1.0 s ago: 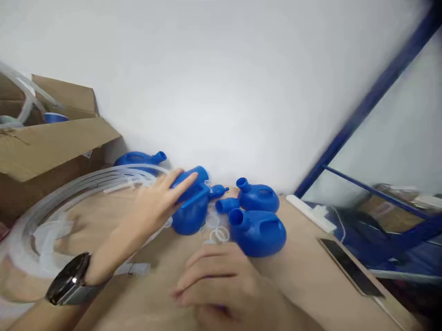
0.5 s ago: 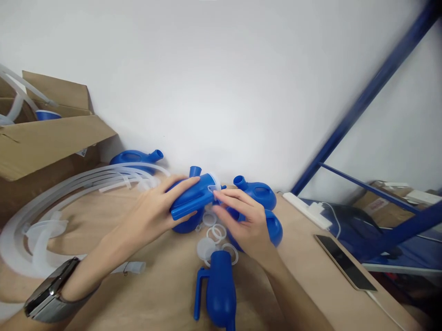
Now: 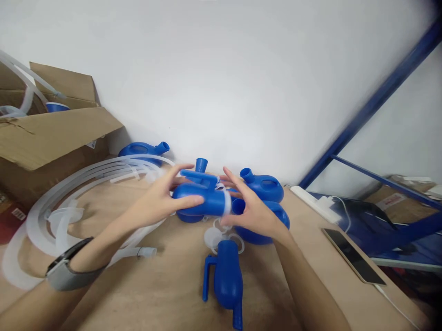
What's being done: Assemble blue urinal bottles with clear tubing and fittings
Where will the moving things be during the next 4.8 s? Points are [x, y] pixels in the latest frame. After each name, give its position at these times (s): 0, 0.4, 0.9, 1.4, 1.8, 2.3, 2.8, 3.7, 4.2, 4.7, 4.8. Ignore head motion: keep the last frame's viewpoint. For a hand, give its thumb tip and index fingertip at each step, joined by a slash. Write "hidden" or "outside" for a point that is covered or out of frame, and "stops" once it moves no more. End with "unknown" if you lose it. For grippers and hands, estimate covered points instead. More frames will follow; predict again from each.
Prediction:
blue handled urinal funnel with white cap: [200, 200] [244, 177] [254, 177] [251, 174] [251, 176] [253, 176] [227, 200] [239, 187] [262, 182] [253, 177] [256, 176]
clear corrugated tube with metal clamp: [86, 175] [86, 175] [86, 175] [138, 153] [141, 151] [151, 154] [167, 140] [170, 199] [172, 198] [191, 184] [197, 184]
left hand: [205, 197]/[195, 166] [195, 201]/[194, 198] [177, 207]/[178, 196] [177, 183]/[177, 189] [179, 187]/[175, 188] [180, 183]/[190, 176] [192, 180]/[193, 157] [159, 184]/[152, 182] [112, 214]/[131, 214] [153, 229]/[171, 222] [165, 200]/[186, 185]
right hand: [214, 221]/[219, 167] [239, 189]/[257, 154] [254, 178]/[267, 152] [249, 180]/[272, 156] [248, 180]/[267, 156] [251, 180]/[272, 150] [241, 178]/[218, 181] [248, 170]/[239, 172] [286, 164]/[271, 159] [275, 161]/[265, 161] [278, 161]/[269, 161]

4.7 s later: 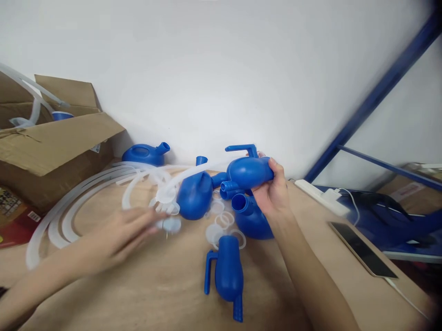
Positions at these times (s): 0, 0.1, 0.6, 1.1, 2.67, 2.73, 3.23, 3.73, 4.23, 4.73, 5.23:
blue handled urinal funnel with white cap: [249, 172] [252, 171] [258, 173] [251, 175] hidden hidden hidden hidden [259, 183] [268, 179] [267, 182]
clear corrugated tube with metal clamp: [176, 181] [177, 181] [186, 170] [175, 167] [195, 192] [196, 189] [178, 180] [171, 185] [155, 178] [167, 173] [165, 179]
left hand: [152, 227]/[170, 220] [161, 198]/[181, 183] [202, 195]/[207, 177] [194, 191]/[195, 185] [213, 205]/[203, 229] [213, 200]/[204, 227] [211, 210]/[216, 204] [198, 203]/[209, 200] [202, 199]/[210, 187] [206, 191]/[214, 195] [204, 193]/[214, 204]
right hand: [270, 155]/[261, 155] [273, 155]/[265, 155] [282, 158]/[276, 151] [265, 169]/[276, 156] unknown

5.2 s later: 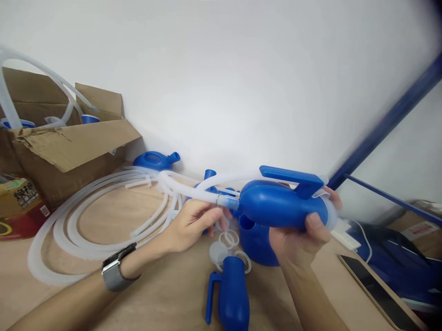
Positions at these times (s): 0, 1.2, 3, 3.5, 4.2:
blue handled urinal funnel with white cap: [285, 204] [266, 213] [276, 204] [315, 196] [217, 218]
clear corrugated tube with metal clamp: [197, 191] [192, 197] [202, 143] [113, 102] [101, 184]
left hand: [225, 208]/[229, 220] [225, 208]/[223, 222] [192, 171]/[193, 170] unknown
right hand: [313, 210]/[322, 193] [269, 220]/[299, 206] [272, 228]/[311, 202] [295, 212]/[328, 220] [228, 230]/[235, 207]

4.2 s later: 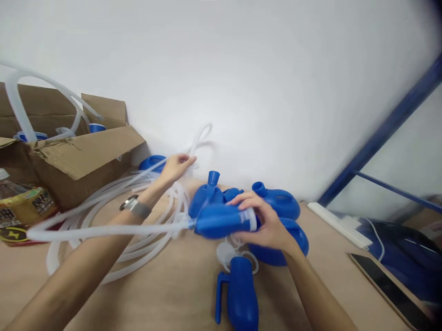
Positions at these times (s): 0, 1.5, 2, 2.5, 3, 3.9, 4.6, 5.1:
blue handled urinal funnel with white cap: [222, 221] [207, 226] [210, 215] [210, 213] [209, 215] [209, 224] stops
clear corrugated tube with metal clamp: [110, 191] [138, 183] [132, 173] [134, 174] [132, 175] [130, 178] stops
clear plastic cap fitting with ring: hidden hidden hidden hidden [234, 249] [214, 174] stops
right hand: [233, 232]/[239, 210] [206, 249]/[204, 215] [206, 230]/[209, 204] [206, 222]/[211, 204] [207, 226]/[210, 204] [210, 242]/[204, 209] [209, 238]/[205, 209] [209, 237]/[207, 208]

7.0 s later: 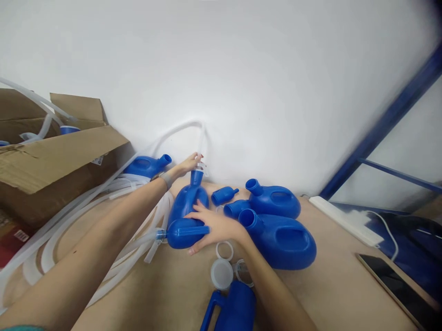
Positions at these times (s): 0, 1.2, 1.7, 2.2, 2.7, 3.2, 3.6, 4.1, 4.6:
clear corrugated tube with metal clamp: [114, 178] [108, 180] [105, 181] [105, 183] [105, 181] [110, 176] [107, 178] [104, 179] [101, 182]
left hand: [203, 152]/[202, 157] [200, 158]/[203, 173] [210, 177]/[204, 170] [203, 182]/[204, 174] [204, 179]/[203, 175] [204, 181]/[204, 172] [203, 178]/[198, 169] [202, 180]/[197, 171] [195, 177]/[204, 175]
right hand: [188, 262]/[179, 218] [187, 266]/[176, 221] [187, 269]/[175, 224] stops

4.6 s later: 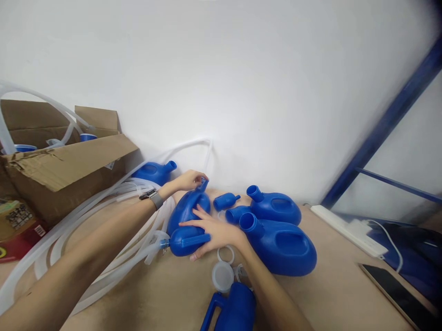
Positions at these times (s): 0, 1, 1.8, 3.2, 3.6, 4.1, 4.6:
blue handled urinal funnel with white cap: [189, 241] [189, 241] [190, 242] [182, 188] [206, 201] [189, 198] [200, 188]
clear corrugated tube with metal clamp: [117, 183] [119, 183] [119, 182] [104, 192] [74, 189] [52, 181] [36, 157]
large blue urinal bottle: [189, 209] [190, 210] [191, 210] [189, 228] [186, 232] [187, 231] [178, 219]
clear plastic cap fitting with ring: [204, 179] [205, 180] [203, 180] hidden [197, 183] [195, 182] [188, 172]
left hand: [200, 183]/[208, 181] [198, 187]/[201, 190] [200, 187]/[202, 186] [172, 191]/[161, 201] [197, 187]/[182, 203] [187, 188]/[167, 199] [177, 183]/[184, 179]
right hand: [193, 270]/[180, 224] [194, 269]/[181, 223] [195, 269]/[181, 225] [195, 200]/[203, 194] [184, 228]/[189, 213] [184, 227]/[191, 217] [179, 210]/[189, 209]

